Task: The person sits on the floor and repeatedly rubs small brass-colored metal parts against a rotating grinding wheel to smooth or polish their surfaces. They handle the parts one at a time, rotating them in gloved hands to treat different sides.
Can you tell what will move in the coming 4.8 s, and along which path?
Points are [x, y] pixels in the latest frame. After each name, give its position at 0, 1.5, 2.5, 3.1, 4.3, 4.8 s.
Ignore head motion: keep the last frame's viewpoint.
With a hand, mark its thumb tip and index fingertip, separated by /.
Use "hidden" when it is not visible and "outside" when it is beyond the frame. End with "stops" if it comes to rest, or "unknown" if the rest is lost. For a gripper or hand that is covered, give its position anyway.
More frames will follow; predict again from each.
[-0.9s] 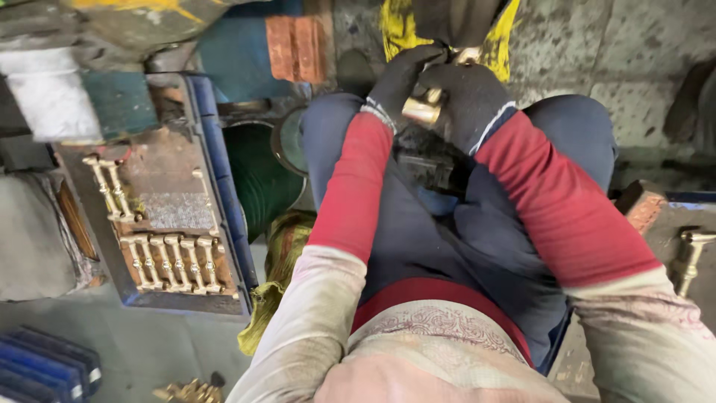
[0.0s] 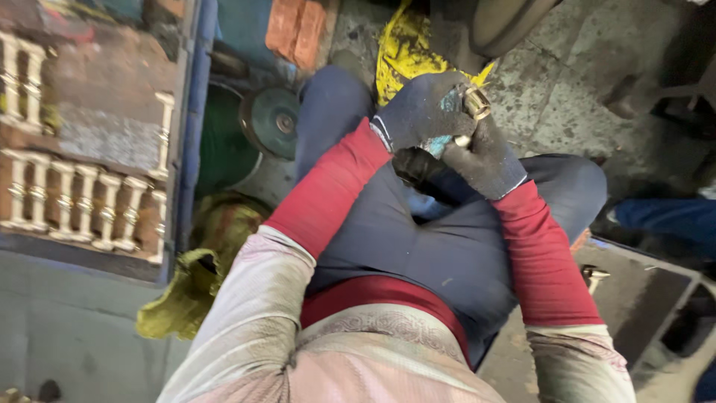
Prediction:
brass handle with T-shaped ends: [472, 118] [459, 72] [430, 106] [414, 79] [500, 328] [529, 349]
worn teal and gray rag: [444, 125] [467, 105] [458, 102] [429, 96] [476, 249] [496, 260]
left hand: [471, 127]/[469, 98] [475, 75]/[474, 71] [466, 83]/[470, 78] [444, 71]/[455, 82] [474, 311]/[506, 220] [492, 322]/[526, 240]
right hand: [451, 143]/[447, 107] [468, 110]/[482, 95] [439, 117]/[441, 110] [444, 89]/[438, 88] [488, 204]/[494, 190] [500, 230]/[515, 199]

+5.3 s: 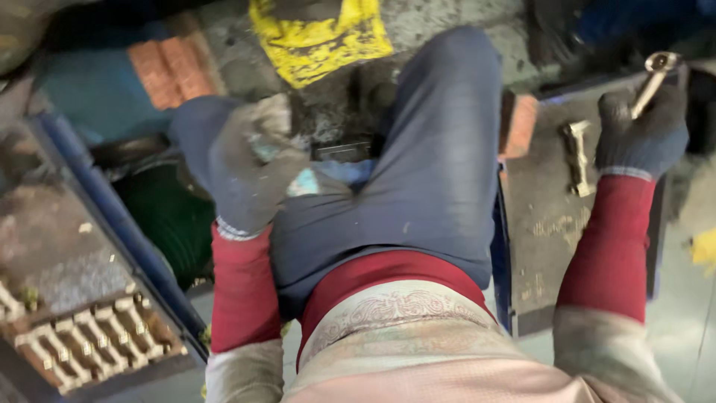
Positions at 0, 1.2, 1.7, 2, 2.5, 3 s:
brass handle with T-shaped ends: [647, 94] hidden hidden hidden [484, 194] [484, 194]
reddish polishing compound bar: [518, 125] hidden hidden hidden [366, 75] [256, 85]

